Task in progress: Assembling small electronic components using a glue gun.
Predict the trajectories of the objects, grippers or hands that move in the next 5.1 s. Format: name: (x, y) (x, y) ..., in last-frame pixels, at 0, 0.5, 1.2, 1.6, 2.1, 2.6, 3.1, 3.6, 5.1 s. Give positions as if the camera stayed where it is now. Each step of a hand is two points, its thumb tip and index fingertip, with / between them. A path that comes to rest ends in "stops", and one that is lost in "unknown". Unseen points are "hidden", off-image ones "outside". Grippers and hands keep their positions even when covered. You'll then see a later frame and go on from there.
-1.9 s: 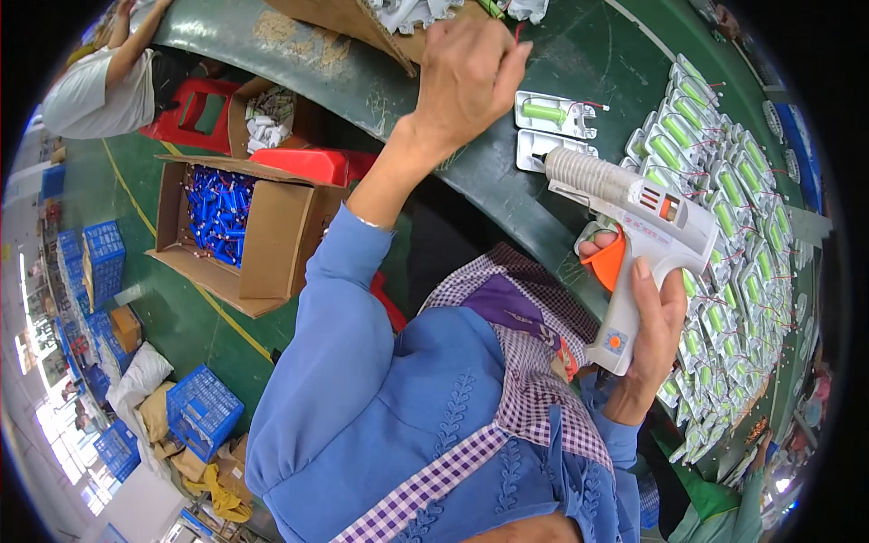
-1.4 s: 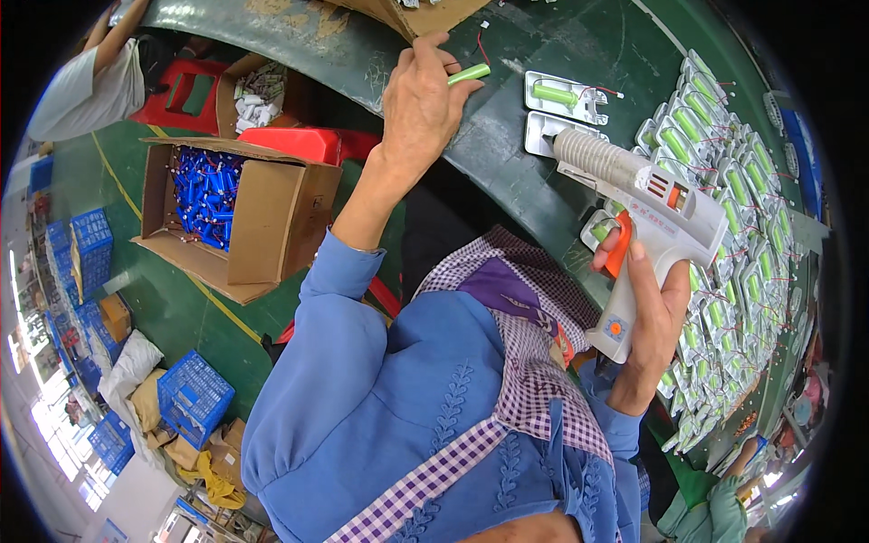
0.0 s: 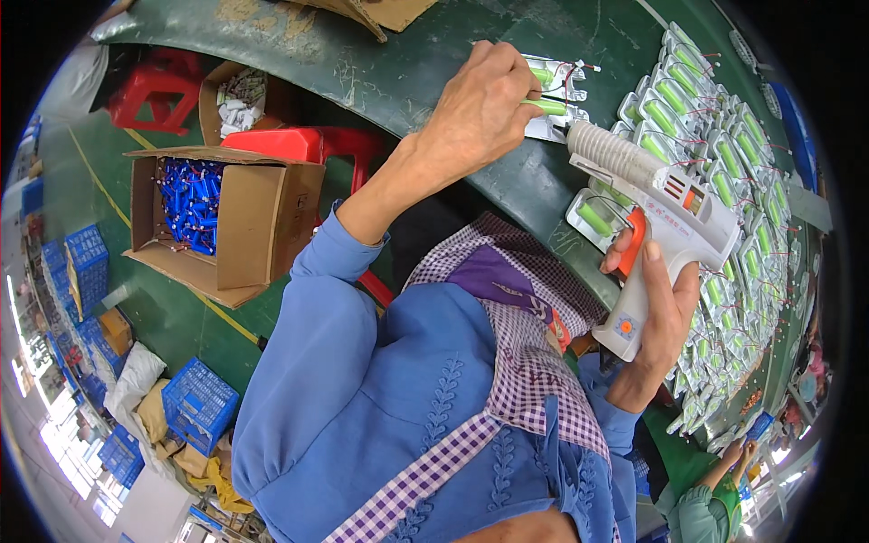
white hot glue gun with orange trigger: (668, 210) (671, 207) (669, 200) (669, 207) (669, 212) (680, 225) (696, 239) (767, 311) (765, 354)
white plastic housing with green battery: (554, 77) (554, 77) (554, 77) (554, 77) (554, 77) (565, 79) (555, 78) (668, 43) (729, 60)
white plastic housing: (547, 122) (547, 122) (547, 122) (547, 122) (547, 122) (562, 120) (570, 123) (673, 83) (724, 90)
green battery with wires: (545, 107) (542, 117) (545, 118) (546, 115) (545, 115) (547, 115) (527, 113) (635, 61) (700, 69)
left hand: (532, 108)/(530, 91) (527, 114)/(527, 99) (529, 116)/(526, 103) (529, 114)/(527, 101) (529, 114)/(526, 101) (514, 94)/(517, 87) (510, 91)/(512, 84) (625, 32)/(622, 28) (687, 37)/(685, 28)
right hand: (654, 241)/(648, 218) (657, 239)/(651, 215) (650, 235)/(650, 215) (649, 242)/(648, 222) (654, 249)/(651, 222) (674, 259)/(664, 219) (701, 283)/(675, 228) (750, 376)/(759, 317) (745, 411)/(759, 358)

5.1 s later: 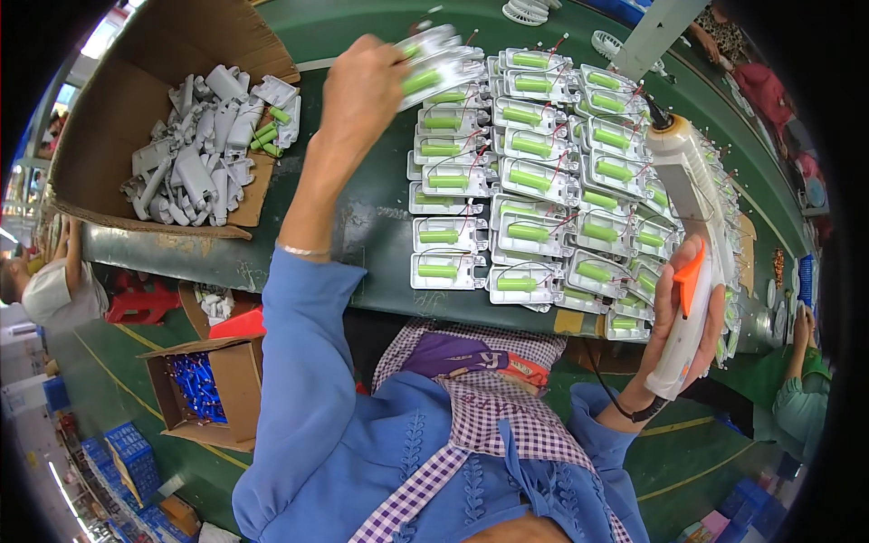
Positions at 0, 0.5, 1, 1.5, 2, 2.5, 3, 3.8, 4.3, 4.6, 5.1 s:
white hot glue gun with orange trigger: (698, 224) (688, 214) (670, 204) (635, 197) (633, 195) (597, 182) (566, 168) (545, 179) hidden hidden hidden
white plastic housing with green battery: (425, 46) (524, 77) (552, 105) (531, 113) hidden hidden hidden hidden hidden hidden hidden
white plastic housing: (434, 79) (526, 111) (551, 141) (537, 147) hidden hidden hidden hidden hidden hidden hidden
green battery with wires: (422, 81) (516, 110) (547, 141) (537, 145) hidden hidden hidden hidden hidden hidden hidden
white plastic housing: hidden hidden hidden hidden hidden hidden (315, 152) (329, 200) (333, 222) stops
white plastic housing: hidden hidden hidden hidden hidden hidden (292, 201) (319, 183) (303, 202) (296, 176) (294, 178)
left hand: (400, 67)/(396, 60) (496, 91)/(493, 89) (530, 121)/(538, 114) (444, 199)/(450, 164) (463, 200)/(463, 160) (340, 105)/(297, 82) (354, 173)/(342, 163) (354, 205)/(338, 181) (335, 189)/(332, 168) (299, 184)/(291, 172) (294, 198)/(292, 197)
right hand: (724, 295)/(695, 236) (717, 291)/(690, 232) (704, 281)/(674, 224) (680, 269)/(641, 217) (675, 266)/(635, 220) (639, 229)/(595, 197) (602, 185)/(554, 163) (601, 246)/(556, 209) unknown

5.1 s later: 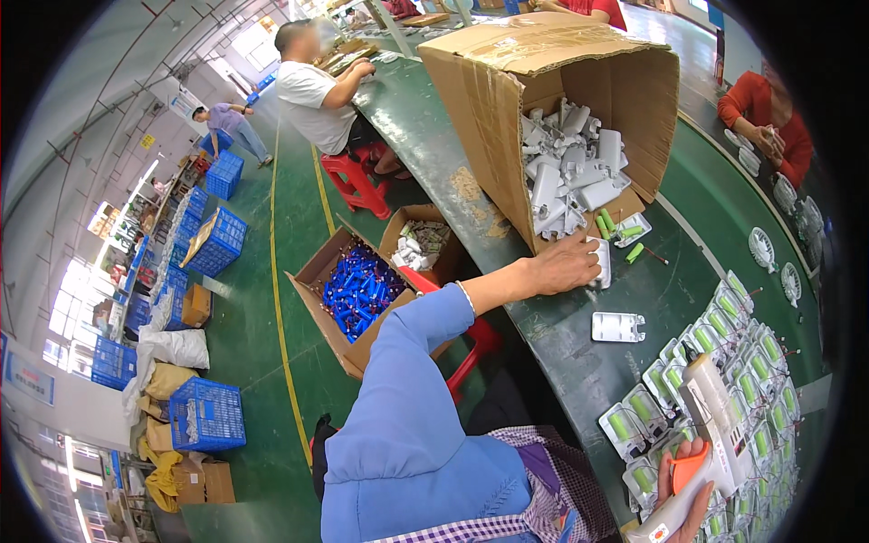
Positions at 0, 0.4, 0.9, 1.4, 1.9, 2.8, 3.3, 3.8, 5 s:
white hot glue gun with orange trigger: hidden (717, 432) (721, 435) (709, 442) (701, 373) (671, 349) (670, 348) (682, 355) (683, 348)
white plastic housing: (599, 263) (616, 277) (620, 309) stops
green battery with wires: (634, 252) (634, 252) (642, 243) (645, 250) (595, 281) (590, 279) (594, 270) (611, 283) (618, 308)
left hand: (583, 274)/(583, 271) (608, 294)/(608, 289) (640, 267)/(633, 256) (638, 255)/(635, 250) (594, 284)/(591, 275) (596, 284)/(591, 274) (596, 273)/(590, 268) (615, 284)/(609, 277) (615, 302)/(615, 298)

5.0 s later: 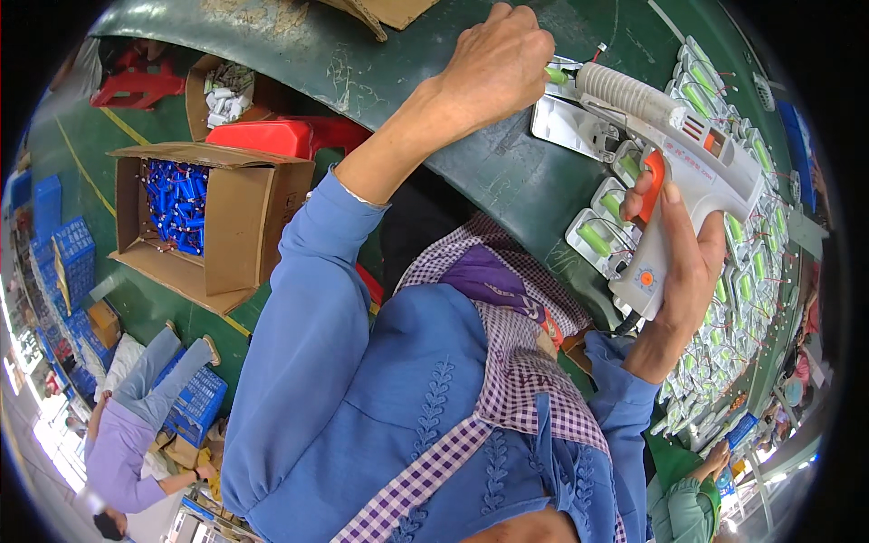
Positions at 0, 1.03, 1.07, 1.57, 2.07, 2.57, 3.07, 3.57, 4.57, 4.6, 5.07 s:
white hot glue gun with orange trigger: (683, 152) (680, 171) (680, 170) (699, 193) (707, 209) (682, 217) (690, 226) (675, 218) (690, 230) (690, 230) (684, 220)
green battery with wires: hidden hidden hidden outside outside outside outside outside (509, 65) (520, 70) (570, 95)
left hand: (533, 61)/(531, 55) (536, 62)/(532, 55) (538, 64)/(532, 56) outside unknown
right hand: (672, 183)/(661, 164) (667, 204)/(661, 185) (667, 205)/(661, 186) (686, 233)/(687, 187) (694, 254)/(689, 204) (671, 266)/(669, 218) (681, 280)/(679, 227) (665, 262)/(662, 218) (671, 260)/(666, 234) (671, 260)/(666, 235) (663, 251)/(660, 230)

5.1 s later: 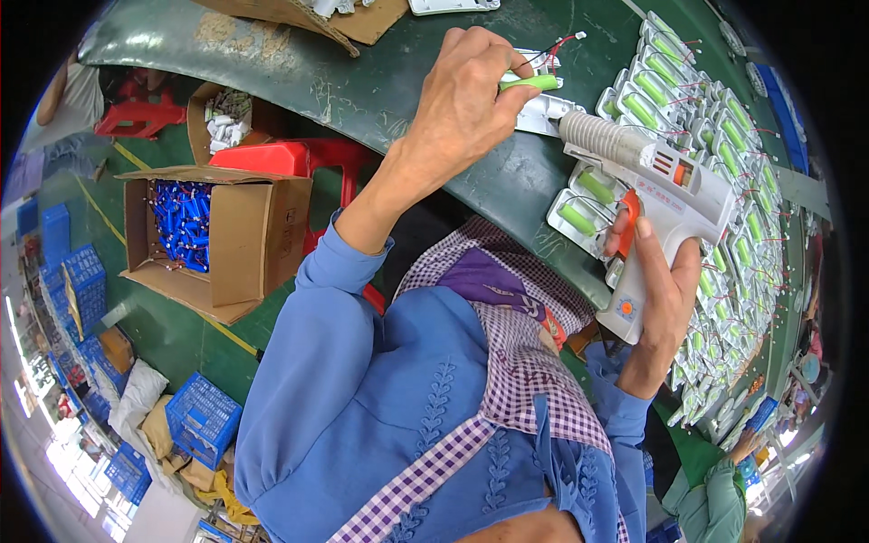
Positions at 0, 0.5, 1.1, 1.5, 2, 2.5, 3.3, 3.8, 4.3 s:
white hot glue gun with orange trigger: (663, 186) (671, 202) (669, 179) (672, 192) (667, 195) (684, 205) (686, 213) (711, 238) (768, 274)
white plastic housing: (535, 65) (535, 65) (535, 65) (535, 65) (535, 65) (535, 65) (552, 73) (560, 80) (551, 80)
green battery with wires: (504, 65) (504, 65) (504, 65) (504, 65) (504, 65) (504, 65) (536, 70) stops
green battery with wires: (532, 84) (546, 108) (545, 114) (545, 113) (544, 112) (523, 112) (527, 112) (521, 111) (521, 108)
left hand: (529, 91)/(523, 73) (534, 111)/(530, 96) (522, 112)/(523, 101) (520, 112)/(522, 101) (526, 109)/(527, 95) (457, 12)/(449, 5) (509, 88)/(506, 78) (500, 88)/(508, 82) (510, 84)/(503, 77)
right hand: (645, 219)/(642, 201) (652, 235)/(649, 214) (649, 211)/(646, 191) (649, 224)/(649, 205) (648, 231)/(644, 210) (690, 252)/(679, 209) (701, 264)/(673, 213) (721, 295)/(697, 240) (761, 352)/(755, 291)

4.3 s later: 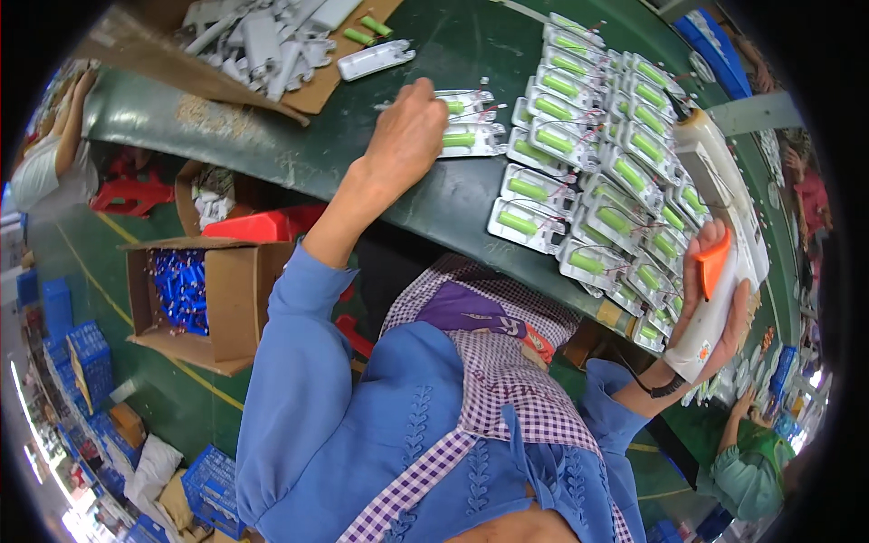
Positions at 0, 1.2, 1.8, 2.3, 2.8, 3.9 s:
white hot glue gun with orange trigger: (726, 210) (755, 280) (736, 268) (718, 229) (694, 219) (674, 210)
white plastic housing: (468, 140) (650, 230) (645, 223) hidden hidden hidden
white plastic housing: (462, 106) (653, 192) (646, 188) hidden hidden hidden
green battery with wires: (458, 140) (634, 216) hidden hidden hidden hidden
white plastic housing: (375, 60) (375, 60) (375, 60) (400, 49) (389, 52) (437, 94)
left hand: (443, 121)/(437, 117) (616, 184)/(615, 183) (607, 192)/(615, 189) (398, 60)/(399, 52) (385, 63)/(366, 48) (374, 102)/(385, 86)
right hand: (744, 288)/(720, 234) (753, 357)/(747, 292) (741, 339)/(728, 281) (734, 300)/(710, 257) (722, 295)/(689, 235) (706, 280)/(670, 228)

